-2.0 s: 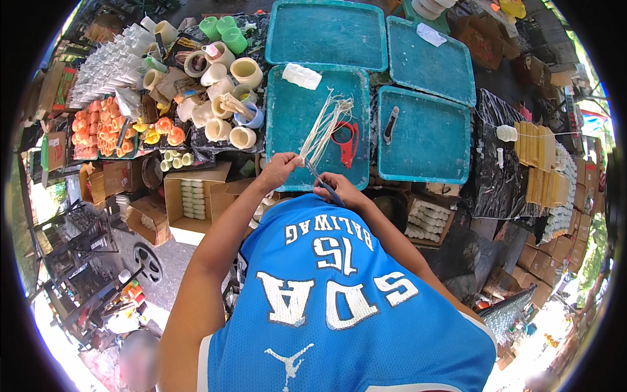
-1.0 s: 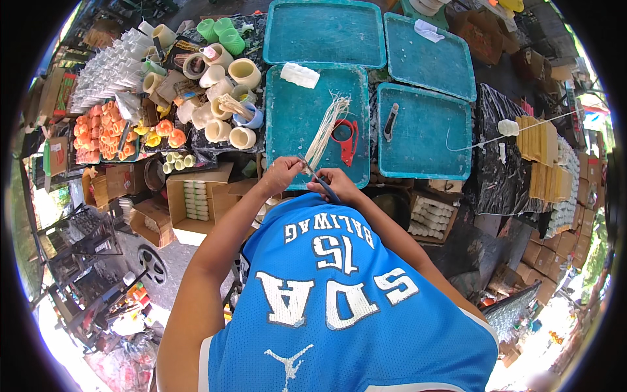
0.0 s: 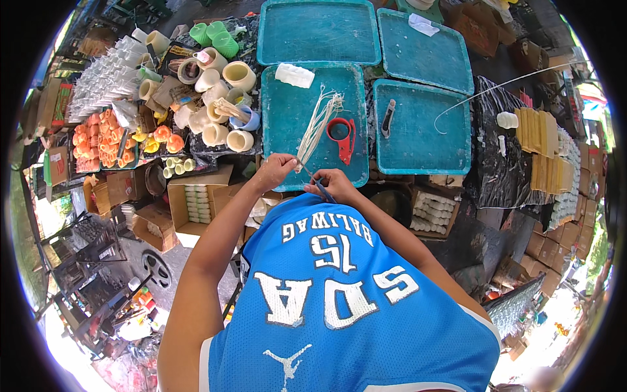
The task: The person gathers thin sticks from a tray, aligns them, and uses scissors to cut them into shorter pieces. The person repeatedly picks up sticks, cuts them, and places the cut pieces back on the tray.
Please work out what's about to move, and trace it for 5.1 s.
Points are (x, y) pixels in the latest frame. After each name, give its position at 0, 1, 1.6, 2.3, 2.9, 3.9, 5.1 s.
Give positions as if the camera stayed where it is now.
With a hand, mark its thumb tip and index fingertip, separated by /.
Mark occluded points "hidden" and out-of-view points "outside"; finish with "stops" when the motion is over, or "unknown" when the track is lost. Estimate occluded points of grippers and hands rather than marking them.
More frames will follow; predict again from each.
bundle of long thin cream sticks: (315, 132) (322, 130) (335, 129) (331, 120) (330, 119) (341, 132) (332, 131)
dark-handled scissors: (315, 182) (335, 153) (325, 145) (322, 145) (322, 150) (336, 172) (328, 179)
left hand: (296, 162)/(296, 169) (307, 158)/(309, 165) (294, 145)/(291, 148) (310, 128)/(305, 132) (304, 130)/(301, 138) (316, 150)/(316, 155) (309, 155)/(310, 161)
right hand: (306, 188)/(314, 188) (326, 142)/(322, 149) (320, 131)/(323, 135) (311, 147)/(318, 148) (313, 157)/(320, 155) (328, 170)/(324, 173) (318, 183)/(323, 184)

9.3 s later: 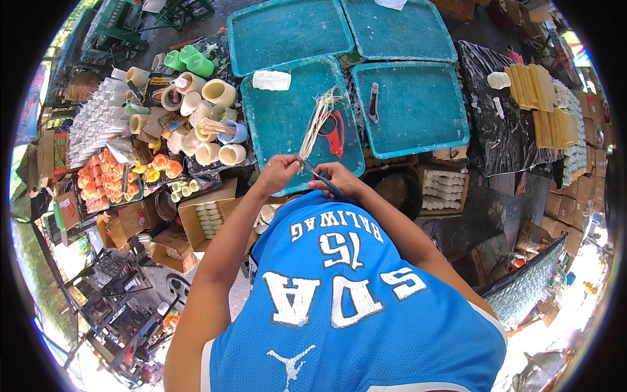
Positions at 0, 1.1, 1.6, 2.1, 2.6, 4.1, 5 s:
bundle of long thin cream sticks: (315, 127) (312, 127) (310, 127) (308, 129) (313, 130) (287, 135) (288, 140)
dark-handled scissors: (319, 177) (320, 180) (319, 180) (323, 173) (323, 168) (361, 168) (408, 129)
left hand: (299, 163)/(300, 168) (297, 161)/(299, 168) (296, 160)/(300, 168) (297, 155)/(304, 139) (303, 149)/(314, 151) (268, 125)/(281, 125) (276, 139)/(289, 132)
right hand: (309, 184)/(315, 184) (310, 188)/(317, 188) (309, 188)/(317, 187) (316, 180)/(318, 183) (317, 172)/(316, 179) (344, 169)/(345, 166) (363, 113)/(381, 112)

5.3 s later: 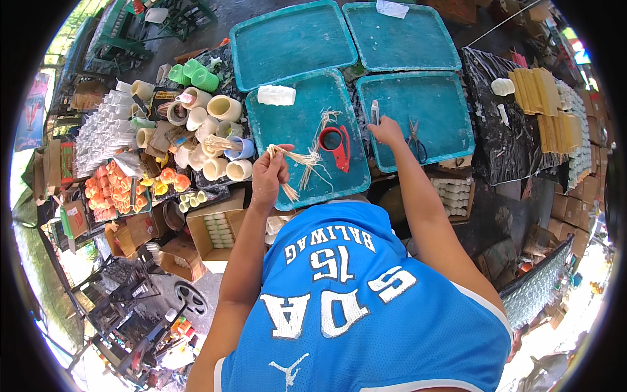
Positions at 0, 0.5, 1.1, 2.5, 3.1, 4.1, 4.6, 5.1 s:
bundle of long thin cream sticks: (291, 155) (294, 152) (294, 142) (296, 160) (306, 164) (309, 155) stops
grey and black utility knife: (375, 115) (382, 135) (333, 142) (322, 162) (317, 159) (316, 161) (315, 156) (313, 163)
left hand: (282, 151)/(293, 147) (279, 146)/(291, 146) (283, 134)/(293, 133) (292, 147)/(303, 143) (304, 153)/(311, 153) (307, 146)/(308, 139) (308, 153)/(311, 143) (307, 154)/(309, 148)
right hand: (371, 127)/(382, 129) (388, 138)/(380, 136) (349, 157)/(347, 166) (349, 170)/(330, 155) (333, 176)/(339, 162) (312, 165)/(321, 182) (312, 163)/(316, 181) (313, 170)/(317, 187)

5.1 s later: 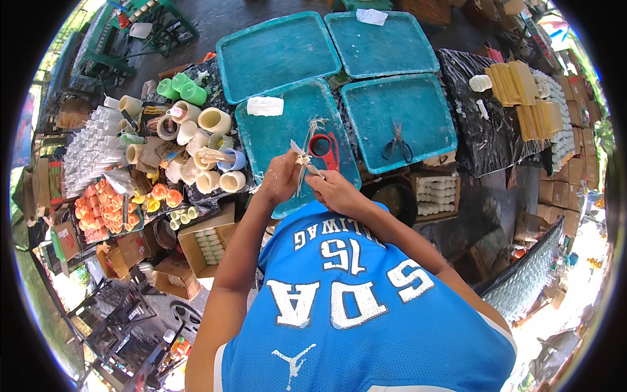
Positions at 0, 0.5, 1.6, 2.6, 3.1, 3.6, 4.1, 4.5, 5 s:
bundle of long thin cream sticks: (302, 163) (291, 154) (291, 161) (319, 128) (381, 116) (377, 124) (368, 123) (353, 125) (350, 125)
grey and black utility knife: (311, 168) (317, 160) (315, 153) (347, 141) (397, 136) (393, 144) (384, 143) (370, 147) (369, 148)
bundle of short cream sticks: hidden hidden (249, 134) (239, 147) (271, 173) (278, 170) (276, 169) (275, 155) (278, 159)
left hand: (299, 162)/(301, 156) (292, 161)/(292, 155) (250, 127)/(258, 133) (211, 139)/(219, 130) (265, 148)/(271, 149) (256, 138)/(271, 157) (264, 140)/(272, 154) (275, 152)/(265, 149) (271, 147)/(267, 150)
right hand: (308, 176)/(313, 192) (316, 166)/(323, 183) (304, 152)/(302, 151) (335, 149)/(337, 160) (385, 132)/(381, 146) (380, 143)/(376, 155) (371, 144)/(367, 156) (357, 146)/(353, 159) (356, 149)/(352, 160)

